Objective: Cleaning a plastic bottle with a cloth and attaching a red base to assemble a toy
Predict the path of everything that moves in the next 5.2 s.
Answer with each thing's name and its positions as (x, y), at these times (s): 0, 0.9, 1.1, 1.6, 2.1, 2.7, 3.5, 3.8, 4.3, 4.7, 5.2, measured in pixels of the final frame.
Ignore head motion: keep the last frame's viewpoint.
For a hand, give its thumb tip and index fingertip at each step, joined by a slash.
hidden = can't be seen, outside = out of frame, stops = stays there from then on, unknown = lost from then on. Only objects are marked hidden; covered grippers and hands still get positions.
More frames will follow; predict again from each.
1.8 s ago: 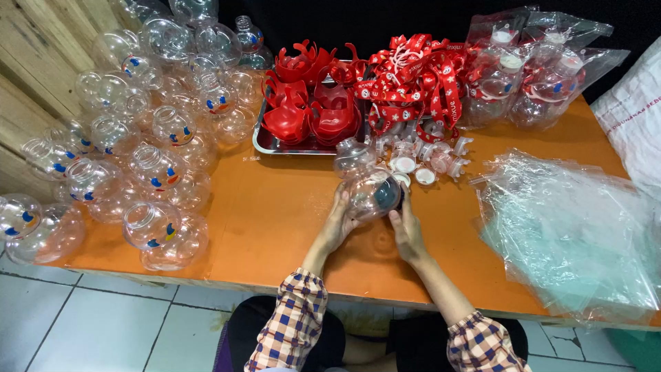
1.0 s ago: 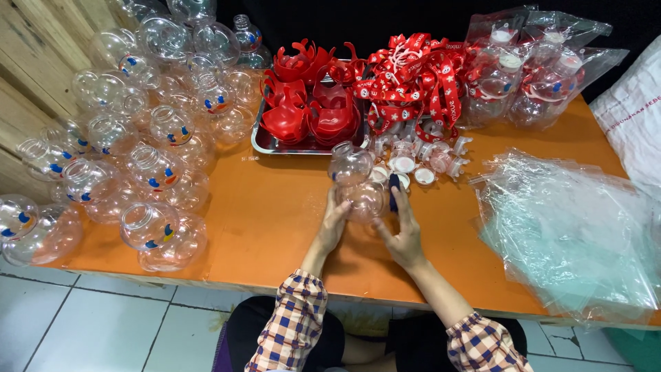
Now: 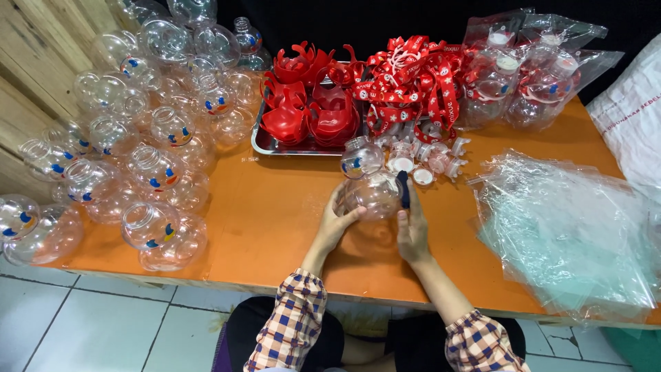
clear duck-shaped plastic bottle: (370, 182) (378, 194) (375, 192) (379, 195) (376, 192) (380, 190) (355, 179) (365, 186) (365, 183) (371, 187) (361, 182)
dark blue cloth: (403, 189) (408, 193) (400, 196) (405, 198) (397, 200) (415, 191) (368, 199) (400, 188) (379, 199) (395, 191) (382, 194)
left hand: (363, 210)/(344, 181) (370, 218)/(354, 180) (372, 215)/(353, 177) (376, 219)/(356, 177) (372, 216)/(351, 179) (372, 216)/(359, 185) (344, 191)/(346, 197) (356, 197)/(356, 197) (362, 200)/(365, 196) (356, 201)/(362, 194) (350, 193)/(356, 196)
right hand: (400, 214)/(405, 185) (410, 211)/(406, 186) (398, 222)/(397, 192) (412, 209)/(403, 191) (388, 224)/(393, 197) (410, 211)/(419, 185) (357, 231)/(355, 206) (386, 216)/(412, 183) (365, 233)/(364, 206) (400, 210)/(402, 185) (362, 243)/(368, 204)

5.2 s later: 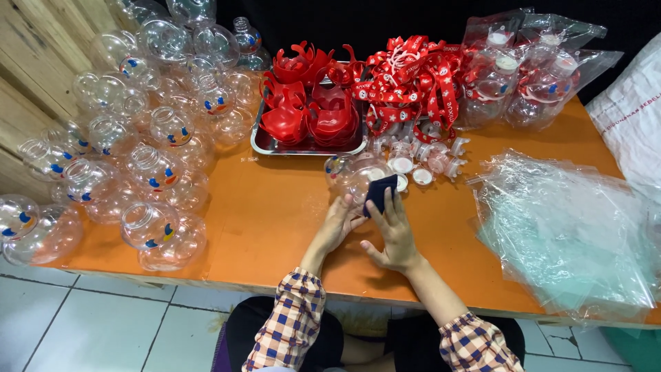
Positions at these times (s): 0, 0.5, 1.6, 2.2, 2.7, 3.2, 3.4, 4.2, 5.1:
clear duck-shaped plastic bottle: (359, 181) (370, 187) (349, 180) (353, 180) (353, 180) (355, 184) (349, 179) (345, 178) (342, 176)
dark blue cloth: (380, 193) (398, 188) (378, 194) (387, 189) (386, 189) (377, 192) (360, 198) stops
left hand: (348, 192)/(355, 195) (355, 202)/(361, 197) (347, 194)/(345, 186) (352, 201)/(350, 192) (353, 197)/(349, 188) (351, 194)/(358, 197) (338, 190)/(347, 196) (335, 189)/(356, 183) (320, 185)/(348, 180)
right hand: (360, 242)/(366, 203) (392, 216)/(408, 185) (363, 238)/(370, 199) (372, 221)/(389, 187) (372, 225)/(385, 188) (361, 233)/(368, 199) (352, 237)/(347, 212) (355, 239)/(351, 217) (361, 231)/(353, 209)

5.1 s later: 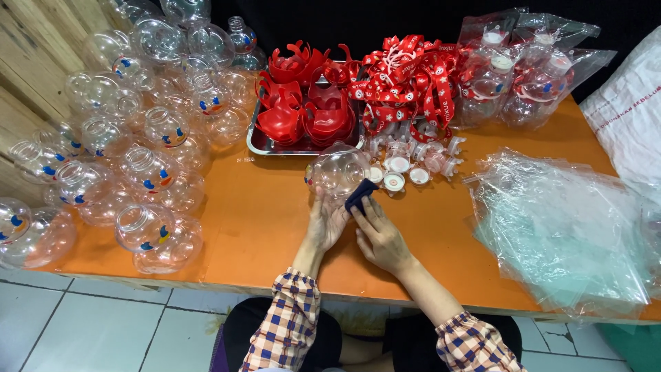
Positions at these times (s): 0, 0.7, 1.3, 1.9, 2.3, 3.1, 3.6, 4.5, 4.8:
clear duck-shaped plastic bottle: (339, 176) (343, 178) (375, 191) (370, 197) (366, 192) (372, 202) (377, 203) stops
dark blue cloth: (360, 194) (376, 194) (410, 189) (400, 199) (393, 202) (391, 196) (385, 178) (384, 183) (399, 172)
left hand: (317, 185)/(345, 180) (349, 199)/(343, 189) (369, 222)/(361, 193) (372, 232)/(354, 190) (361, 215)/(343, 183) (378, 236)/(355, 184) stops
right hand: (358, 230)/(350, 209) (369, 238)/(385, 191) (405, 218)/(418, 187) (397, 221)/(396, 192) (386, 216)/(392, 190) (383, 219)/(378, 197) (387, 179)/(382, 175) (369, 191)/(370, 179) (397, 163)/(394, 173)

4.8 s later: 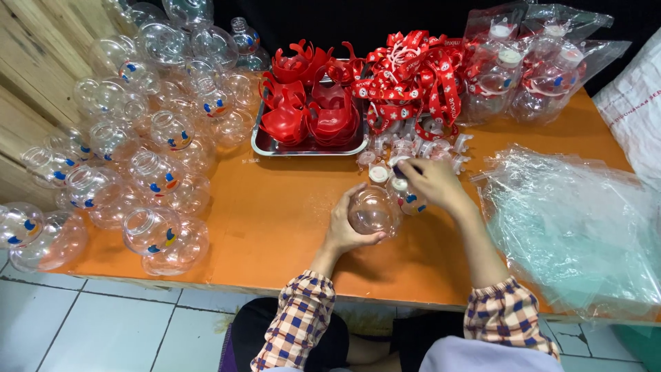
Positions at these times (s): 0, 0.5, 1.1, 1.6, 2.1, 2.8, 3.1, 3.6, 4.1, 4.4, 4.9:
clear duck-shaped plastic bottle: (385, 206) (379, 204) (376, 201) (380, 204) (372, 196) (388, 213) (384, 211) (384, 213) (384, 211) (371, 193) (388, 210)
dark blue cloth: (404, 170) (397, 194) (384, 181) (412, 190) (404, 192) (418, 199) (411, 186) (389, 177) (396, 184) (402, 188) (418, 192)
left hand: (384, 238)/(364, 185) (384, 236)/(361, 184) (383, 231)/(359, 183) (374, 223)/(358, 187) (341, 206)/(352, 182) (375, 225)/(375, 198) (373, 222)/(368, 194) (370, 221)/(370, 196) (367, 215)/(369, 195) (344, 199)/(355, 184) (360, 216)/(367, 194)
right hand: (402, 162)/(399, 172) (386, 211)/(382, 192) (376, 194)/(371, 181) (408, 208)/(411, 183) (401, 227)/(403, 190) (413, 243)/(409, 195) (410, 203)/(403, 182) (376, 185)/(377, 181) (388, 197)/(381, 185) (393, 219)/(400, 182) (440, 204)/(433, 178)

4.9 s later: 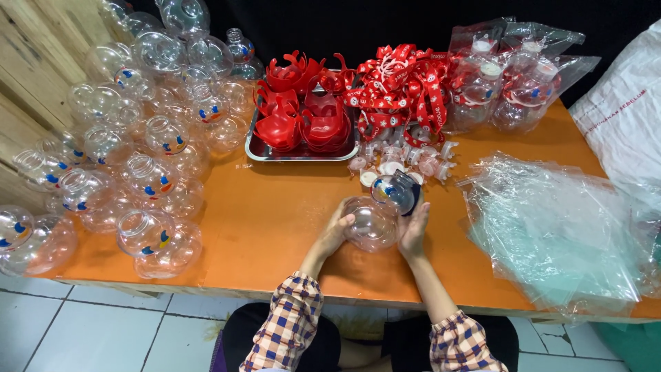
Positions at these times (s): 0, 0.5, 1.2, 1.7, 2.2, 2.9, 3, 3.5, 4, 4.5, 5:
clear duck-shaped plastic bottle: (379, 213) (367, 204) (375, 211) (375, 215) (380, 206) (373, 210) (373, 211) (367, 206) (364, 199) (358, 200) (365, 200)
dark blue cloth: (408, 196) (388, 183) (398, 198) (397, 187) (410, 187) (380, 188) (379, 186) (379, 187) (386, 172) (364, 184) (384, 184)
left hand: (352, 219)/(359, 198) (356, 215)/(352, 193) (353, 222)/(356, 196) (338, 210)/(363, 200) (385, 254)/(358, 191) (382, 247)/(357, 195) (381, 248)/(357, 195) (375, 240)/(352, 191) (364, 230)/(345, 187) (363, 227)/(340, 186) (363, 237)/(342, 190)
right hand: (429, 207)/(421, 183) (380, 202)/(381, 175) (420, 198)/(408, 190) (387, 205)/(402, 171) (380, 188)/(415, 171) (376, 205)/(367, 197) (375, 194)/(366, 186) (377, 205)/(368, 198) (387, 186)/(380, 162) (356, 198)/(349, 183) (395, 183)/(390, 174)

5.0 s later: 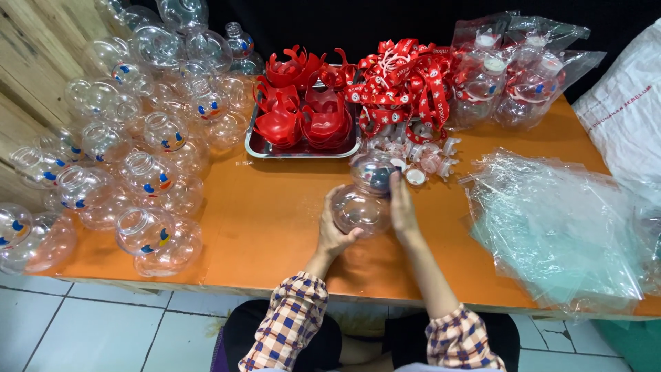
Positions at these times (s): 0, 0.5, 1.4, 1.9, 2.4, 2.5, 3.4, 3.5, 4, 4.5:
clear duck-shaped plastic bottle: (366, 196) (365, 194) (382, 195) (377, 203) (379, 207) (379, 207) (375, 212) (374, 210) (373, 203) (371, 198)
dark blue cloth: (385, 180) (395, 190) (413, 180) (403, 179) (406, 185) (406, 191) (374, 174) (368, 175) (386, 199) (406, 208)
left hand: (364, 234)/(342, 186) (369, 232)/(343, 184) (376, 234)/(337, 181) (382, 248)/(360, 192) (379, 250)/(362, 195) (379, 248)/(362, 195) (390, 244)/(363, 195) (390, 246)/(362, 195) (383, 238)/(361, 192) (381, 236)/(354, 186)
right hand: (397, 179)/(391, 170) (368, 199)/(407, 174) (380, 184)/(411, 162) (383, 184)/(397, 160) (405, 190)/(407, 172) (425, 191)/(414, 180) (361, 188)/(359, 177) (356, 189)/(356, 183) (374, 218)/(370, 200) (400, 211)/(400, 194)

